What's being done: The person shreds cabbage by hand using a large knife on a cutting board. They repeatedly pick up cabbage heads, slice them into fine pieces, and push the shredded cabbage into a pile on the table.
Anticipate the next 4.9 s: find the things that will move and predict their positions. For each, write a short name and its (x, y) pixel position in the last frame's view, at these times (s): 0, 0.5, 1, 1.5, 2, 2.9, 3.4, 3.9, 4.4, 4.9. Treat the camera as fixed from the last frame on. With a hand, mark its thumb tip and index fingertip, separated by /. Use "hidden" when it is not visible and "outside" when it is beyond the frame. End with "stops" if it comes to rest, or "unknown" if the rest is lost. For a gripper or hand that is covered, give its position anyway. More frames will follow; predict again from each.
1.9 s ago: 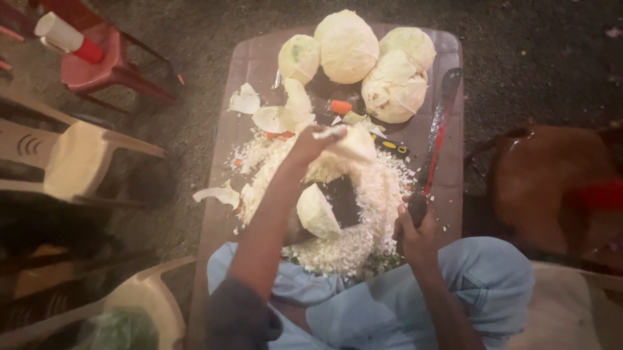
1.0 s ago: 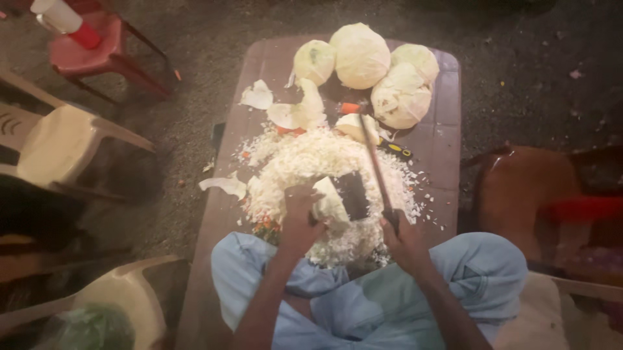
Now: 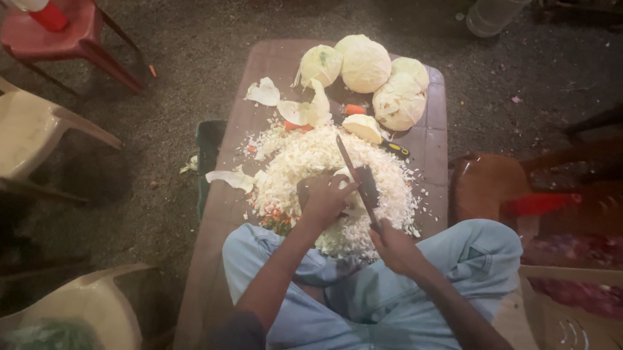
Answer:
long knife with black handle: (358, 185) (360, 193) (354, 181) (359, 188) (353, 185) (354, 186) (347, 177) (352, 189) (342, 177) (347, 191)
left hand: (349, 205)/(356, 185) (351, 204)/(356, 184) (353, 207)/(354, 186) (354, 208)/(354, 185) (351, 208)/(351, 188) (350, 206)/(350, 187) (348, 204)/(350, 188) (344, 205)/(347, 190) (345, 212)/(347, 192) (339, 203)/(340, 194)
right hand: (373, 232)/(380, 231) (372, 239)/(380, 236) (365, 228)/(373, 225) (373, 240)/(379, 238) (362, 231)/(371, 227) (365, 232)/(374, 227) (353, 233)/(363, 222) (367, 237)/(376, 236) (352, 232)/(360, 222) (361, 235)/(370, 233)

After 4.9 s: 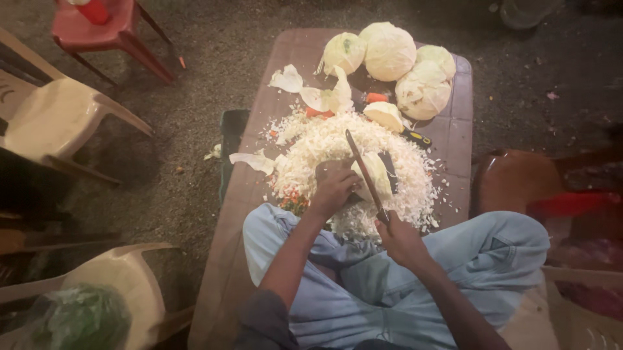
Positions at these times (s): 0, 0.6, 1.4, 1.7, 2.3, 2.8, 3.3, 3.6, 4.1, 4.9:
long knife with black handle: (366, 178) (357, 166) (354, 164) (360, 172) (353, 167) (421, 141) (436, 147) (418, 155) (392, 168) (383, 168)
left hand: (357, 189)/(359, 181) (355, 187)/(358, 180) (351, 185)/(357, 177) (349, 186)/(353, 180) (347, 185)/(352, 180) (380, 183)/(350, 162) (378, 178)/(376, 154) (373, 182)/(372, 154) (374, 199)/(375, 160) (387, 188)/(388, 174)
right hand: (378, 222)/(388, 221) (367, 214)/(376, 206) (363, 214)/(371, 200) (371, 216)/(380, 214) (360, 215)/(368, 205) (416, 199)/(415, 201) (422, 198)/(421, 197) (416, 204)/(416, 203) (402, 214)/(410, 211) (393, 218)/(402, 213)

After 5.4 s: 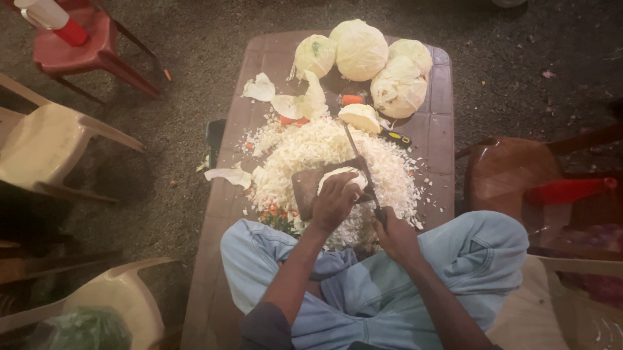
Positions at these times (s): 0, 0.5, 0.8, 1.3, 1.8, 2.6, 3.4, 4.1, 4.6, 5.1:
long knife with black handle: (363, 170) (366, 171) (364, 170) (365, 170) (373, 171) (364, 169) (371, 183) (369, 179) (364, 163) (361, 164)
left hand: (356, 194)/(356, 190) (349, 195)/(350, 185) (352, 194)/(360, 178) (365, 188)/(362, 179) (364, 189)/(366, 180) (363, 186)/(364, 179) (363, 191)/(368, 182) (363, 193)/(367, 182) stops
right hand: (374, 220)/(384, 216) (376, 220)/(384, 213) (375, 220)/(384, 213) (375, 218)/(384, 212) (387, 219)/(395, 215) (381, 220)/(389, 216) (384, 227)/(390, 225) (385, 227)/(389, 221) (371, 216)/(381, 213) (376, 216)/(385, 210)

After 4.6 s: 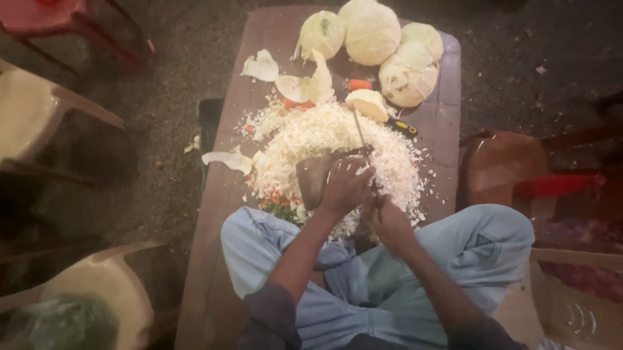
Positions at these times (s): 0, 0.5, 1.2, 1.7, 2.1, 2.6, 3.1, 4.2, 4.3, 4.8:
long knife with black handle: (367, 154) (365, 155) (364, 156) (367, 157) (365, 157) (365, 157) (358, 149) (355, 158) (357, 157) (364, 155)
left hand: (368, 183)/(372, 171) (370, 182)/(371, 169) (370, 180)/(367, 166) (366, 173)/(359, 161) (365, 174)/(365, 163) (365, 173)/(364, 162) (365, 175)/(363, 166) (363, 172)/(359, 163) stops

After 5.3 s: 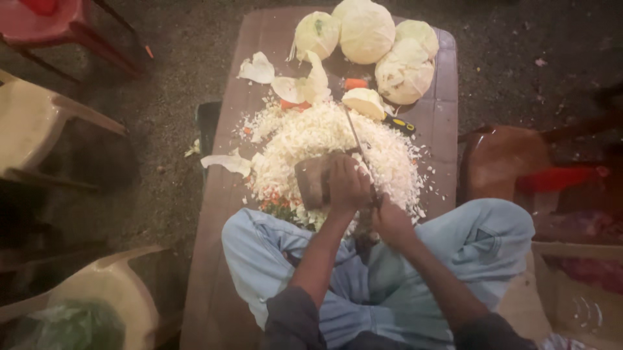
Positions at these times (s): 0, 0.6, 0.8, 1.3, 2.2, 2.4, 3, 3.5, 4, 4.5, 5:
long knife with black handle: (361, 155) (360, 155) (369, 161) (367, 161) (369, 174) (360, 158) (360, 161) (371, 176) (366, 159) (354, 152) (358, 162)
right hand: (374, 205)/(382, 201) (374, 205)/(384, 201) (391, 214)/(398, 213) (389, 213)/(397, 212) (384, 223)/(393, 220) (374, 208)/(384, 205) (379, 208)/(388, 204) (391, 229)/(401, 225) (385, 209)/(394, 204) (373, 204)/(380, 192) (374, 216)/(382, 211)

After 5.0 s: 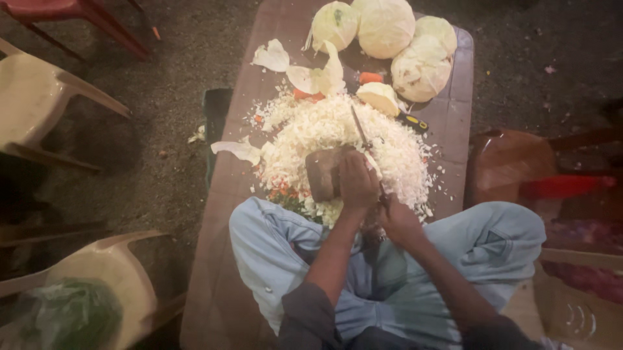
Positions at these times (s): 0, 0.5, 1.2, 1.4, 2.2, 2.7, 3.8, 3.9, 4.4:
long knife with black handle: (368, 154) (382, 172) (382, 169) (367, 151) (369, 149) (367, 152) (379, 162) (376, 164) (374, 148)
right hand: (381, 209)/(390, 204) (399, 217)/(405, 221) (400, 221)/(409, 220) (379, 202)/(389, 199) (384, 195)/(393, 189) (381, 208)/(389, 204) (394, 212)/(401, 212) (394, 214)/(401, 216) (392, 196)/(398, 191)

